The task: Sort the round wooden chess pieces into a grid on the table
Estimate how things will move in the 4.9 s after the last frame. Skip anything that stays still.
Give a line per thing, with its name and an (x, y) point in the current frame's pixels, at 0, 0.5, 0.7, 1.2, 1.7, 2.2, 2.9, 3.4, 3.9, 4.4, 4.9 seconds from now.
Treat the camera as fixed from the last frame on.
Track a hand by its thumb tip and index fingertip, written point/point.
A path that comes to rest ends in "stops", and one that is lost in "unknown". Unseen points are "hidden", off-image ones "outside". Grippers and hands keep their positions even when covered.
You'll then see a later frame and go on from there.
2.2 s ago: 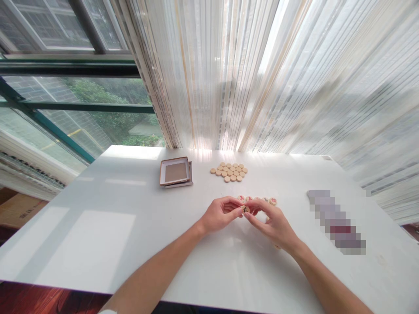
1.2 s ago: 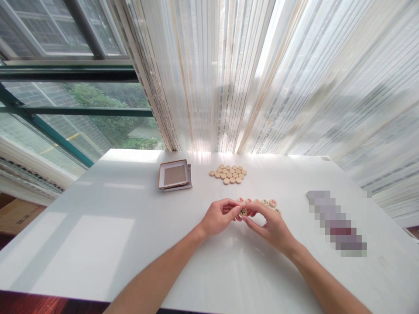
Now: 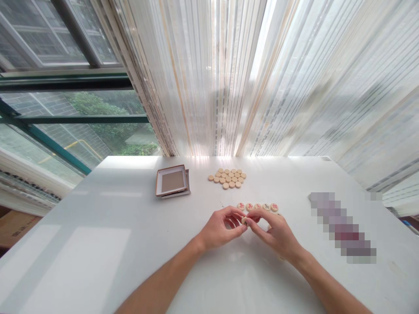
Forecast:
round wooden chess piece with black character: (244, 221) (245, 221) (245, 223) (247, 224) (249, 229) (258, 228) (262, 223) (264, 218) stops
round wooden chess piece with black character: (226, 186) (226, 186) (226, 186) (226, 186) (226, 186) (226, 186) (226, 186) (226, 186) (225, 190) (225, 195) (224, 200)
left hand: (248, 227)/(247, 218) (249, 228)/(246, 218) (249, 230)/(246, 221) (248, 224)/(248, 220) (252, 231)/(252, 230) (259, 230)/(258, 230) (259, 225)/(260, 225) (259, 220)/(263, 221) (235, 196)/(236, 191) (229, 201)/(232, 198) (229, 202)/(229, 202)
right hand: (250, 221)/(248, 221) (252, 219)/(247, 220) (252, 220)/(247, 219) (271, 203)/(267, 202) (286, 185)/(282, 187) (285, 185)/(280, 187) (286, 184)/(281, 186) (286, 184)/(281, 186) (286, 184)/(281, 186) (286, 184)/(281, 187) (281, 189)/(277, 190)

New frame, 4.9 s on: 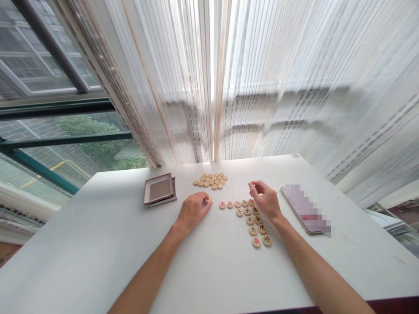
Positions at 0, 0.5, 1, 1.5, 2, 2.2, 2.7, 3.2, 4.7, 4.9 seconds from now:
round wooden chess piece with black character: (208, 201) (222, 215) (227, 217) (225, 215) stops
left hand: (210, 202)/(210, 202) (224, 217)/(221, 214) (225, 219)/(220, 216) (221, 212)/(221, 211) (222, 213)/(220, 212) (221, 213)/(222, 211) (220, 212)/(222, 209) (221, 214)/(222, 208) (223, 217)/(223, 209) (223, 217)/(223, 210)
right hand: (250, 185)/(249, 187) (229, 219)/(220, 216) (227, 218)/(220, 216) (226, 219)/(222, 214) (228, 219)/(220, 212) (226, 218)/(220, 209) (227, 216)/(219, 209) (226, 217)/(217, 205) (227, 218)/(223, 212) (226, 218)/(223, 211)

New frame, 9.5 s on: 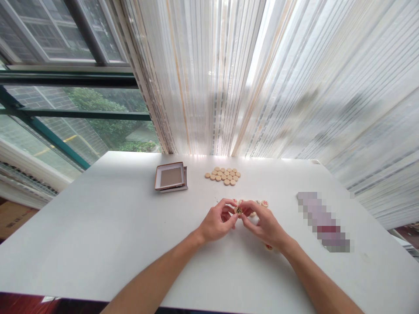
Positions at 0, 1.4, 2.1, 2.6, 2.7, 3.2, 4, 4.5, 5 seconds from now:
round wooden chess piece with black character: (239, 210) (239, 215) (239, 216) (242, 225) (242, 225) (243, 229) (253, 222) stops
left hand: (240, 216)/(238, 208) (242, 221)/(240, 212) (242, 223)/(239, 213) (242, 232)/(242, 224) (242, 232)/(243, 225) (242, 232)/(243, 229) (248, 230)/(253, 223) (248, 229)/(256, 222) (245, 227)/(253, 217)
right hand: (244, 216)/(239, 210) (244, 216)/(242, 215) (250, 210)/(246, 207) (268, 193)/(265, 191) (268, 192)/(266, 190) (270, 189)/(268, 187) stops

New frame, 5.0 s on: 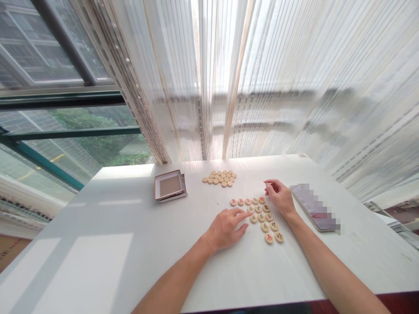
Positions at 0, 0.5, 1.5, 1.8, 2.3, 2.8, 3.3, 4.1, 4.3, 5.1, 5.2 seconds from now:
round wooden chess piece with red character: (224, 184) hidden hidden hidden (229, 207) (238, 206) (239, 210) (238, 205) stops
left hand: (245, 224)/(252, 214) (222, 194)/(229, 183) (217, 196)/(219, 199) (208, 197)/(215, 197) (230, 208)/(231, 206) (238, 211)/(239, 206) (238, 210)/(237, 207) (237, 209)/(233, 208) (238, 211)/(233, 207) stops
right hand: (266, 183)/(264, 183) (267, 184)/(264, 184) (256, 195)/(252, 194) (255, 197)/(251, 196) (252, 200)/(248, 199) (244, 213)/(239, 209) (243, 215)/(238, 210) (245, 211)/(239, 207) stops

